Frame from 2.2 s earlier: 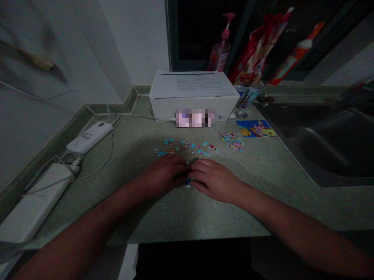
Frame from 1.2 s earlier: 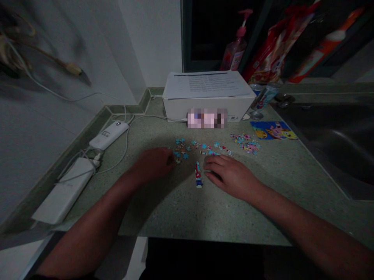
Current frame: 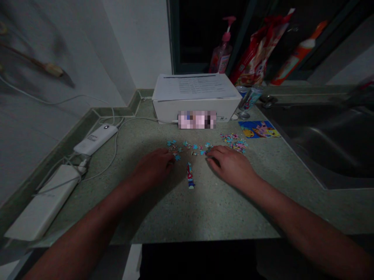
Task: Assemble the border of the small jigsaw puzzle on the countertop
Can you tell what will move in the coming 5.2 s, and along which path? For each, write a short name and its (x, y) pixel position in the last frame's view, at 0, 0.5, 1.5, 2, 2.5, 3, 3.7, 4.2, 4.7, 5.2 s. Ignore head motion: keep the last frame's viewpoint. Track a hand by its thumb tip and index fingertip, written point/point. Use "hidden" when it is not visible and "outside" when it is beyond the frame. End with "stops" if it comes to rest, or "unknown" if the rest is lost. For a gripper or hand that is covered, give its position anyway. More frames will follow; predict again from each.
left hand: (169, 163)/(174, 166) (184, 170)/(189, 172) (182, 165)/(185, 168) (174, 157)/(176, 157) (170, 156)/(173, 155) (176, 160)/(178, 159) (177, 159)/(178, 159) (175, 159)/(177, 161) (176, 161)/(178, 162) (189, 178)/(189, 181)
right hand: (210, 158)/(207, 157) (223, 151)/(216, 151) (206, 155)/(203, 155) (212, 155)/(207, 155) (217, 151)/(210, 150) (208, 144)/(207, 144) (208, 145)/(201, 144) (203, 148)/(198, 148) (189, 142)/(184, 144) (190, 142)/(185, 144)

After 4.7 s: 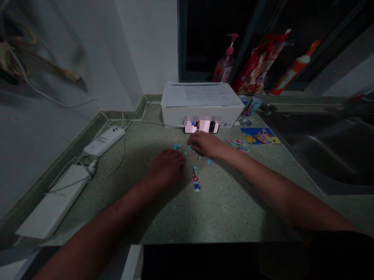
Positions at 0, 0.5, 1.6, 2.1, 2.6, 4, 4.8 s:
small blue patterned jigsaw piece: (189, 146) (189, 144) (193, 161) (191, 160) (197, 154) hidden hidden
left hand: (182, 164)/(183, 165) (194, 180)/(194, 184) (194, 186)/(191, 189) unknown
right hand: (194, 146)/(189, 147) (194, 146)/(189, 147) (195, 162)/(192, 163) (195, 161)/(192, 164) (201, 154)/(199, 155) (211, 162)/(208, 160) (212, 162)/(209, 161)

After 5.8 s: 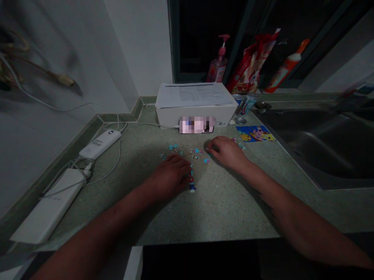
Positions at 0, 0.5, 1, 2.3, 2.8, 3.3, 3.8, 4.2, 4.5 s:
light blue jigsaw edge piece: (206, 149) (195, 164) stops
left hand: (190, 177)/(191, 175) (189, 179)/(188, 179) (188, 180)/(189, 179) (189, 180)/(190, 179) (188, 180)/(190, 178) (189, 180)/(191, 178) (189, 179)/(190, 178) (172, 156)/(172, 160) (161, 157)/(163, 160)
right hand: (209, 150)/(207, 150) (198, 163)/(196, 165) (196, 165)/(194, 164) (197, 166)/(194, 165) (197, 162)/(195, 165) (198, 165)/(197, 167) (199, 164)/(197, 165) (201, 156)/(198, 156) (203, 153)/(201, 152)

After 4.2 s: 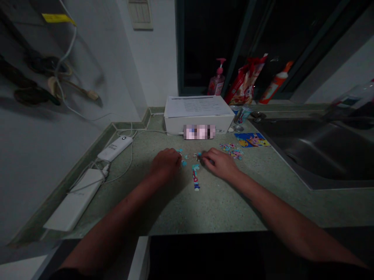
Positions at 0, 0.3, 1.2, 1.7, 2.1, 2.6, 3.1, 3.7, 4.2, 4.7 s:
turquoise jigsaw edge piece: hidden hidden (170, 160) (172, 160) (187, 162) (200, 163) (201, 167) stops
left hand: (178, 158)/(178, 162) (168, 159)/(169, 162) (168, 162)/(171, 161) (168, 163)/(173, 161) (188, 166)/(189, 166) (189, 169)/(193, 167) (196, 180)/(195, 179) stops
right hand: (204, 159)/(201, 159) (206, 157)/(203, 156) (209, 157)/(204, 156) (205, 159)/(201, 157) (196, 171)/(190, 166) (203, 166)/(201, 164) (204, 169)/(202, 167) (202, 168)/(200, 167) stops

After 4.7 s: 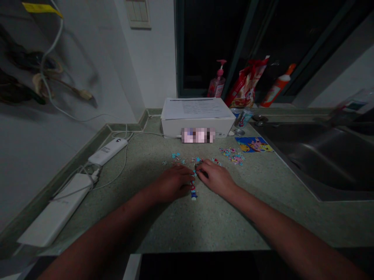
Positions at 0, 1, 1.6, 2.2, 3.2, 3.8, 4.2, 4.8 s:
left hand: (192, 188)/(192, 188) (183, 175)/(187, 175) (169, 163)/(170, 168) (173, 171)/(173, 173) (195, 194)/(197, 178) (175, 166)/(177, 166) (177, 167)/(177, 169) (178, 169)/(178, 170)
right hand: (199, 172)/(197, 172) (208, 169)/(204, 169) (211, 165)/(207, 164) (209, 163)/(205, 163) (205, 172)/(202, 171) (210, 167)/(206, 165) (224, 162)/(220, 163) (222, 164)/(218, 165)

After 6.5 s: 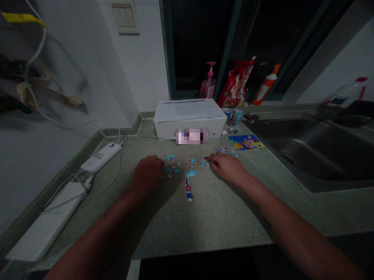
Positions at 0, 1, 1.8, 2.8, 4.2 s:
left hand: (159, 166)/(161, 169) (155, 167)/(157, 166) (174, 171)/(178, 170) (160, 177)/(161, 176) (172, 168)/(175, 167)
right hand: (212, 162)/(206, 160) (210, 162)/(206, 160) (194, 177)/(189, 174) (200, 169)/(196, 167) (200, 169)/(197, 167)

